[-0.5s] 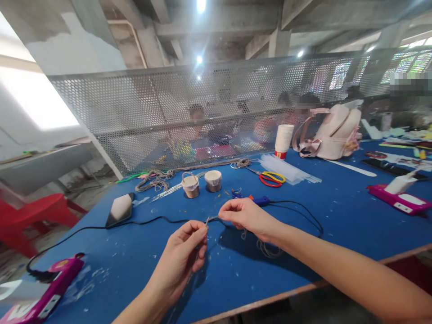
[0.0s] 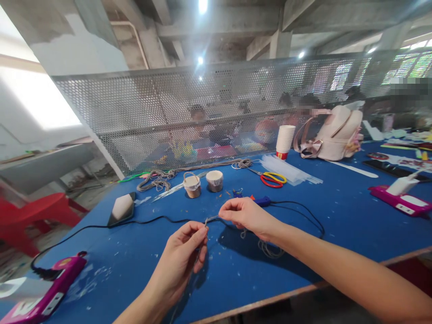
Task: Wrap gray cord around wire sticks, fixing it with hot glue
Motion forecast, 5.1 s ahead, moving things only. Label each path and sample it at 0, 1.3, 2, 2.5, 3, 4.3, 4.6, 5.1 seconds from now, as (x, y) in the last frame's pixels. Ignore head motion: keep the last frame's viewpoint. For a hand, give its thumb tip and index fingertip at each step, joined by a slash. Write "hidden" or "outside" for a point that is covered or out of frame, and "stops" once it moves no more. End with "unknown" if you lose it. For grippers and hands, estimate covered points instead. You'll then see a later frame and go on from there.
cord-wrapped wire stick: (205, 224) (209, 230) (219, 241) (214, 240) (204, 256) outside outside outside
gray cord: (268, 248) (270, 252) (274, 257) (273, 257) (214, 257) (277, 260) (280, 265) (281, 264)
left hand: (210, 226)/(206, 235) (215, 232)/(211, 245) (220, 244)/(218, 253) (217, 245)/(215, 252) (206, 263)/(205, 263) outside outside outside
right hand: (218, 215)/(220, 218) (221, 226)/(224, 227) (219, 231)/(221, 235) (218, 236)/(222, 239) (220, 266)/(221, 272) outside outside outside

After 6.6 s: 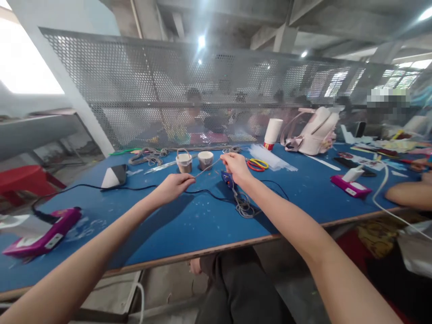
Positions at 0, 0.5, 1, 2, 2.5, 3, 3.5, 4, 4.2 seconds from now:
cord-wrapped wire stick: (206, 169) (202, 174) (203, 175) (209, 177) (198, 198) (193, 207) (194, 202) (194, 181) (193, 178)
gray cord: (244, 204) (242, 203) (242, 203) (242, 202) (239, 201) (237, 187) (237, 186) (233, 186) (234, 183)
left hand: (197, 182)/(196, 186) (166, 172)/(164, 175) (181, 182)/(181, 189) (158, 210)/(154, 201) (166, 202)/(165, 196) (196, 183)/(201, 186) (200, 182)/(200, 182) (194, 185)/(194, 185) (194, 179)/(191, 186)
right hand: (221, 156)/(221, 160) (222, 155)/(223, 159) (223, 156)/(226, 160) (229, 157)/(232, 160) (217, 168)/(223, 173) (205, 181)/(210, 188) (204, 183)/(207, 192) (197, 182)/(197, 189) (200, 178)/(200, 186)

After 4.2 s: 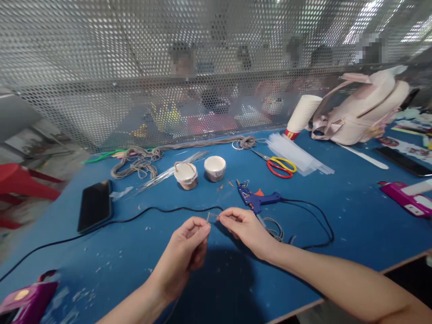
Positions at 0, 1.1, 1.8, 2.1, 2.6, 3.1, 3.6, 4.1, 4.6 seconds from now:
cord-wrapped wire stick: (208, 219) (200, 217) (183, 274) (185, 276) (203, 218) (211, 221) (207, 213) (201, 212) (202, 210)
gray cord: (273, 229) (271, 230) (273, 244) (273, 244) (274, 256) (273, 264) stops
blue hot glue gun: (254, 199) (254, 199) (251, 199) (250, 196) (236, 196) (232, 200) (244, 196) (237, 217) (236, 218)
left hand: (211, 223)/(207, 231) (199, 215)/(203, 222) (199, 213)/(202, 214) (198, 221)/(200, 208) (206, 221)/(201, 220) (213, 227)/(208, 226) (208, 221)/(207, 221) (201, 218)/(201, 218) (199, 218)/(199, 219)
right hand: (218, 217)/(218, 222) (215, 234)/(216, 243) (264, 200)/(253, 191) (264, 200)/(251, 192) (228, 211)/(226, 206) (219, 216)/(222, 217) (231, 208)/(232, 200) (231, 226)/(239, 230) (230, 224)/(240, 229)

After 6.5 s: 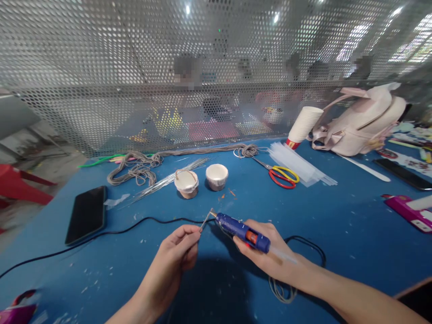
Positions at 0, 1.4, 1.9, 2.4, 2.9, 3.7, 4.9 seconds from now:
gray cord: (282, 290) (283, 296) (283, 294) (283, 293) (284, 299) (278, 255) (280, 257)
blue hot glue gun: (243, 232) (237, 244) (240, 240) (242, 236) (237, 249) (252, 203) (262, 211)
right hand: (236, 240)/(246, 248) (234, 252)/(242, 258) (235, 249)/(242, 255) (236, 247)/(243, 252) (234, 258)/(241, 259) (249, 210)/(237, 206) (218, 222)/(220, 227)

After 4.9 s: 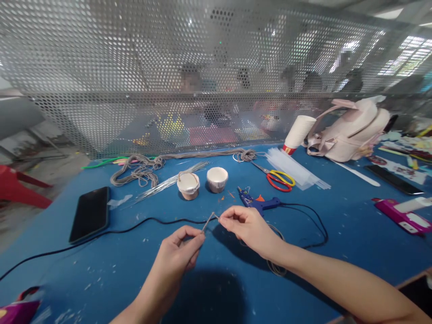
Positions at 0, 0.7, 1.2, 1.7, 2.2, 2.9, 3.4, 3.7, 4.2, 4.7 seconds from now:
cord-wrapped wire stick: (207, 223) (206, 222) (208, 226) (211, 229) (214, 235) (205, 231) (210, 236) (204, 226) (208, 240) (202, 226)
gray cord: (277, 252) (276, 242) (276, 238) (224, 226) (278, 275) (215, 230) (274, 259) (273, 268) stops
left hand: (208, 232)/(203, 240) (202, 229)/(205, 238) (208, 236)/(206, 245) (204, 241)/(210, 241) (207, 244)/(214, 249) (200, 241)/(206, 241) (199, 244)/(209, 242) (196, 236)/(201, 236) (200, 247)/(210, 245) (197, 236)/(202, 236)
right hand: (220, 220)/(221, 226) (220, 222)/(221, 226) (219, 228)/(218, 232) (229, 235)/(223, 239) (226, 228)/(222, 231) (219, 247)/(226, 248) (217, 218)/(219, 225) (219, 230)/(218, 237) (215, 228)/(219, 232) (214, 231)/(211, 238)

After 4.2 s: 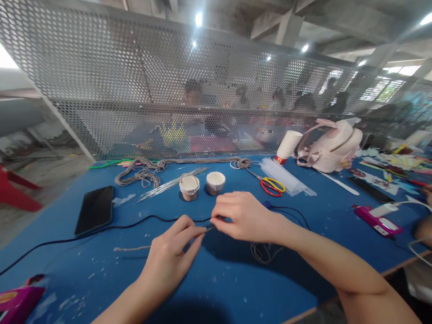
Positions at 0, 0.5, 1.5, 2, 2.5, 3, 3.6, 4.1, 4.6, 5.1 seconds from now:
cord-wrapped wire stick: (207, 230) (202, 218) (201, 218) (208, 227) (198, 213) (193, 233) (195, 213) (193, 215) (195, 219) (195, 220)
left hand: (200, 235)/(208, 236) (198, 225)/(202, 227) (195, 224)/(200, 227) (201, 232)/(209, 233) (196, 221)/(195, 223) (197, 231)/(205, 235) (197, 220)/(196, 221) (194, 221)/(195, 214) (197, 224)/(198, 215) (197, 225)/(197, 220)
right hand: (213, 220)/(216, 224) (213, 222)/(210, 229) (210, 223)/(209, 232) (209, 220)/(214, 225) (203, 223)/(202, 230) (205, 218)/(208, 222) (201, 222)/(200, 231) (201, 229)/(202, 239) (196, 210)/(195, 211) (195, 215)/(195, 217)

